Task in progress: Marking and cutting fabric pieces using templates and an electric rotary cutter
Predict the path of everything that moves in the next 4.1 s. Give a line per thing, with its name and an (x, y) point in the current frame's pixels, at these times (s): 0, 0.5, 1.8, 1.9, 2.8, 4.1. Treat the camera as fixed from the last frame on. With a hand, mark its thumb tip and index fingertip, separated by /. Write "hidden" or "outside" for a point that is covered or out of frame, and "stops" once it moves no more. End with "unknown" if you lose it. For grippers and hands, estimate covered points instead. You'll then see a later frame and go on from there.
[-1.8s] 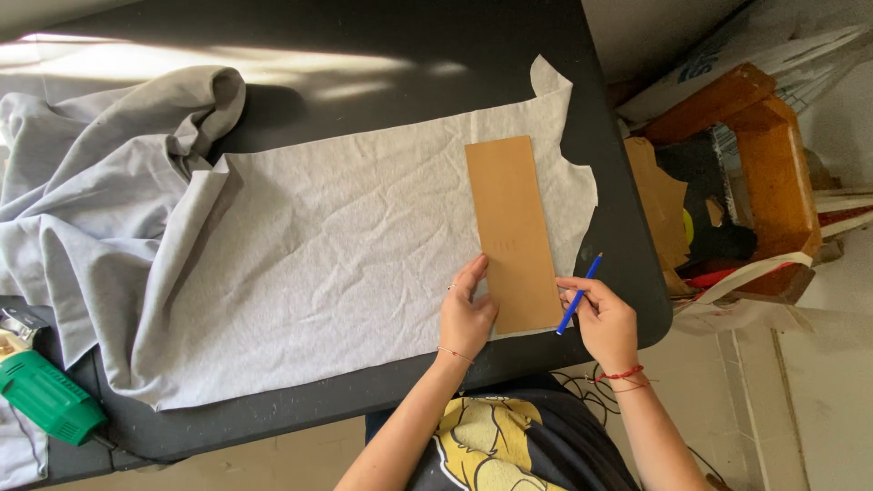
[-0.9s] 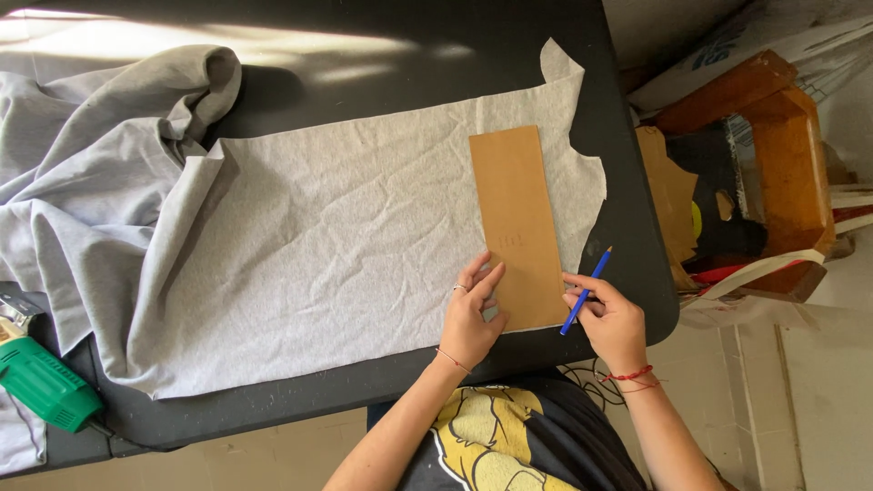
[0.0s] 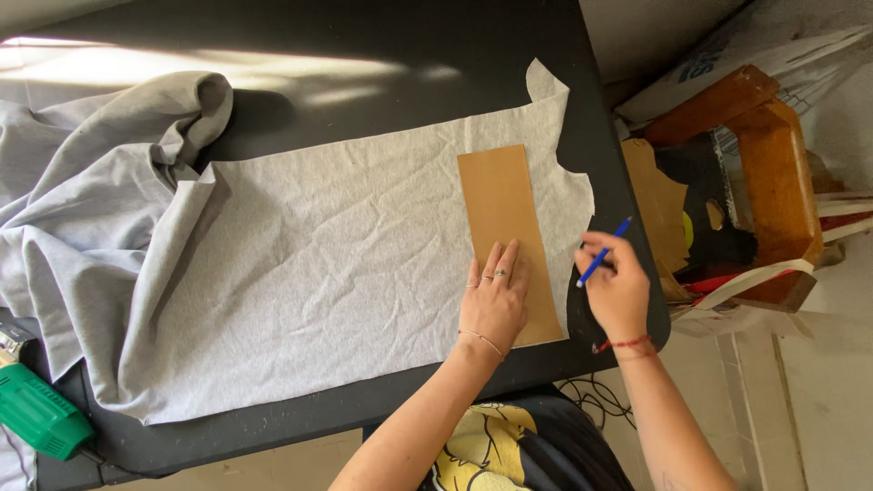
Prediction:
blue pen: (604, 252) (543, 203) (545, 124) (561, 126) (635, 353) (606, 219)
left hand: (518, 307)/(525, 262) (521, 317)/(528, 247) (501, 237)/(514, 165) (500, 236)/(517, 164) (515, 262)/(518, 194) (513, 331)/(488, 287)
right hand: (575, 255)/(587, 238) (521, 212)/(536, 206) (528, 136)/(529, 130) (542, 136)/(545, 130) (610, 344)/(610, 332) (586, 207)/(612, 237)

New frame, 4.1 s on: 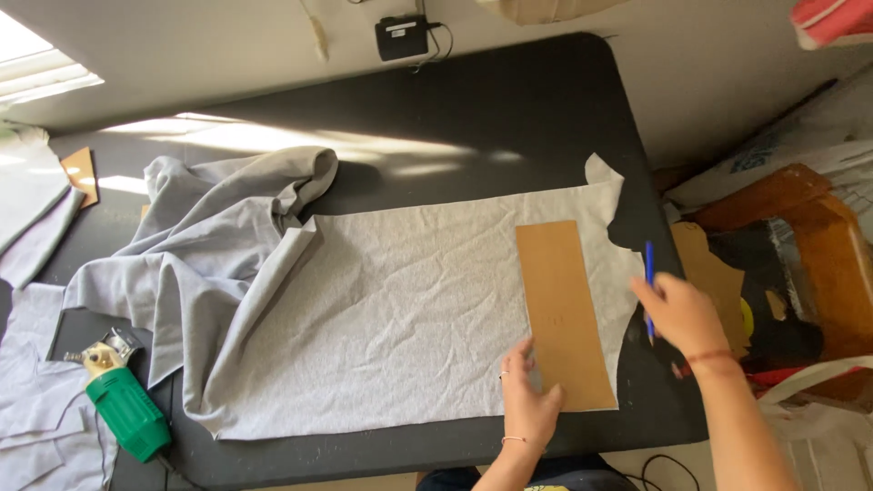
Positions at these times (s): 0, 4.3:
blue pen: (649, 291) (641, 333)
green electric rotary cutter: (123, 401) outside
left hand: (557, 388)/(534, 343) outside
right hand: (630, 278)/(655, 308) outside

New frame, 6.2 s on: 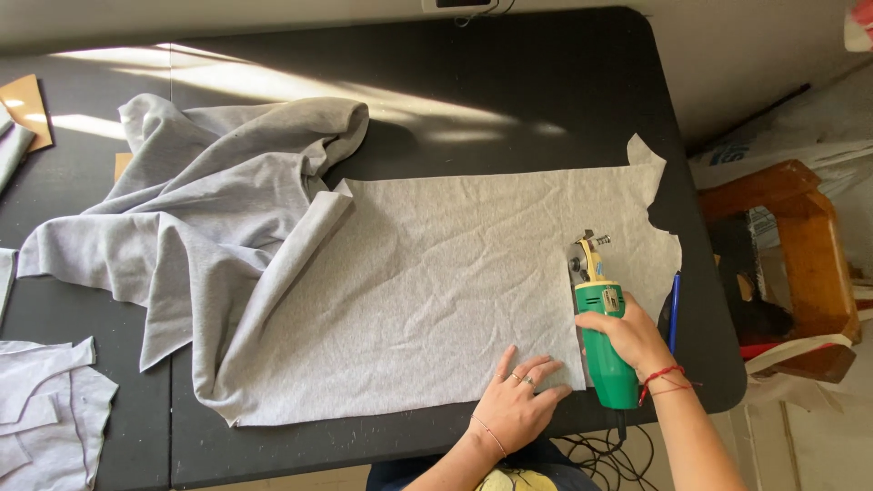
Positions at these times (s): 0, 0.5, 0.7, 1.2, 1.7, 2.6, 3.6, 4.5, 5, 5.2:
green electric rotary cutter: (603, 325) (589, 237) (584, 212) (706, 477) (705, 464) (698, 428) (696, 419) (692, 414) (689, 407) (687, 397)
large gray fabric: (355, 280) (355, 280) (337, 286) (306, 271) stops
rectangular gray fabric strip: hidden (611, 284) (611, 284) (611, 284) (611, 284) (613, 268) stops
left hand: (554, 396)/(564, 390) (546, 401)/(562, 391) (503, 364)/(530, 342) (574, 362)/(593, 366) (627, 393)/(644, 383) (627, 364)/(616, 359) (617, 361)/(607, 355) (617, 359)/(609, 358) (618, 356)/(604, 357) (612, 357)/(621, 352)
right hand: (579, 318)/(588, 309) (564, 233)/(574, 232) (564, 215)/(578, 200) (690, 489)/(699, 461) (680, 454)/(686, 438) (668, 412)/(675, 397) (668, 405)/(672, 393) (664, 398)/(670, 384) (661, 391)/(667, 375) (659, 381)/(667, 364)

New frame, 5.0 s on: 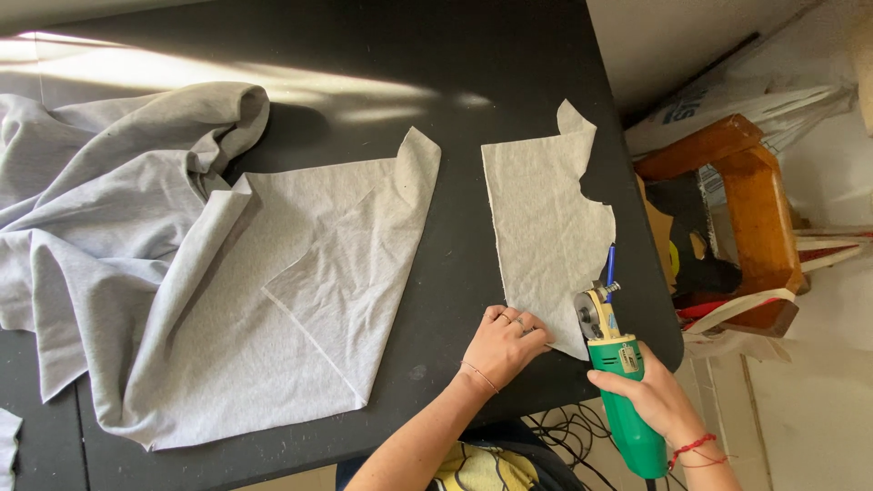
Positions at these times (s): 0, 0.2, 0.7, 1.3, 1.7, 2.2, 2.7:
green electric rotary cutter: (621, 383) (618, 373) (607, 324) (593, 246) (589, 215) (575, 185) (585, 355)
rectangular gray fabric strip: (536, 245) (537, 247) (535, 250) (533, 251) (533, 250) (503, 292) (454, 332)
left hand: (551, 337)/(537, 339) (546, 338)/(554, 333) (546, 350)/(543, 342) (546, 345)/(547, 341) (547, 347)/(547, 342) (474, 395)/(472, 394) (331, 431)/(361, 411)
right hand: (592, 370)/(602, 350) (589, 360)/(601, 340) (575, 313)/(597, 304) (564, 239)/(571, 228) (558, 211)/(569, 206) (551, 179)/(560, 183) (557, 360)/(589, 334)

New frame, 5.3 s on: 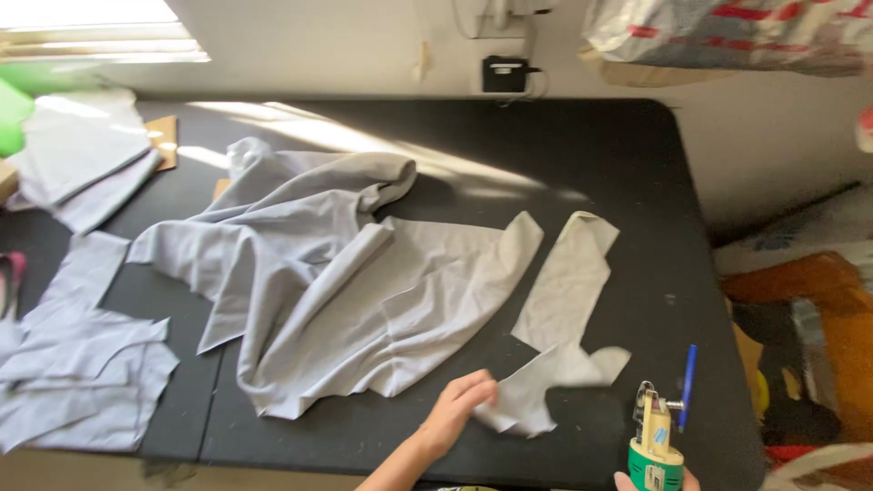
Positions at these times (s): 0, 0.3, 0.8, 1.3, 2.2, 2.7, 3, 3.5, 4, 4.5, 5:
blue pen: (687, 387) (687, 387) (687, 387) (687, 387) (687, 387) (707, 377) (671, 251) (697, 169) outside (836, 231) (786, 446)
green electric rotary cutter: hidden hidden hidden (432, 442) (355, 393) stops
large gray fabric: (348, 280) (348, 280) (348, 280) (348, 280) (341, 272) (367, 292) (361, 297) (349, 285) stops
rectangular gray fabric strip: (565, 284) (565, 284) (565, 284) (565, 284) (565, 284) (565, 284) (565, 284) (625, 248) (756, 262) (623, 202) (623, 202)
jagged gray fabric scrap: (548, 385) outside hidden hidden hidden hidden hidden hidden hidden hidden hidden
left hand: (495, 386)/(489, 405) outside (207, 481)/(198, 459) outside (446, 329)/(445, 320) (544, 430)/(554, 416) (538, 411)/(552, 395) (577, 385)/(572, 354) (668, 292)/(645, 288) (572, 226)/(577, 205) (626, 294)/(621, 260)

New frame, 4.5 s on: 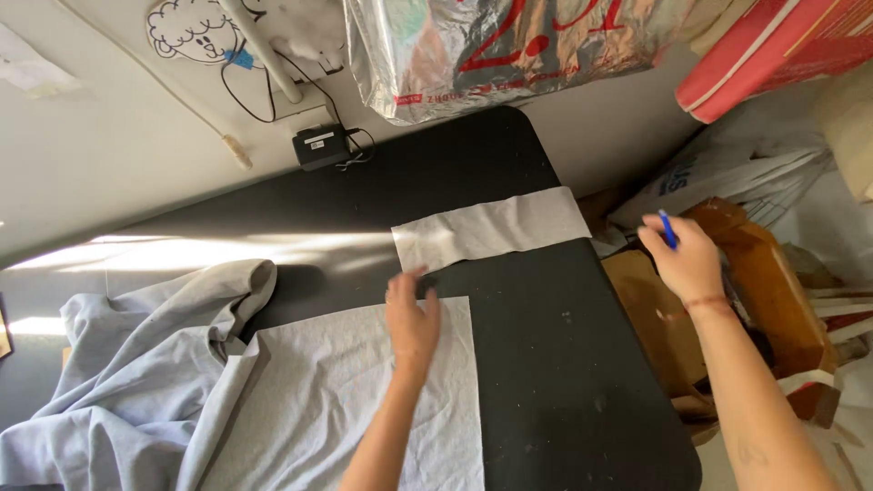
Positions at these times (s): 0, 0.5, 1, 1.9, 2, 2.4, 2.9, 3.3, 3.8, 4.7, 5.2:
rectangular cardboard template: hidden (641, 389) (623, 384) (792, 439) (720, 432) (444, 404) (437, 397) (433, 387) stops
blue pen: (668, 232) (709, 418) (654, 415) (570, 449) (557, 455) (487, 483) (471, 473) (527, 475) (404, 438) (387, 293) outside
left hand: (428, 293)/(425, 271) (508, 339)/(493, 306) (509, 332)/(503, 303) (510, 366)/(521, 337) (505, 392)/(524, 375) (409, 417)/(403, 377) (394, 421)/(402, 377) (450, 469)/(448, 425) outside/(459, 443) outside/(473, 439) outside/(408, 484)
right hand: (647, 230)/(644, 222) (692, 429)/(680, 421) (643, 433)/(646, 439) outside unknown

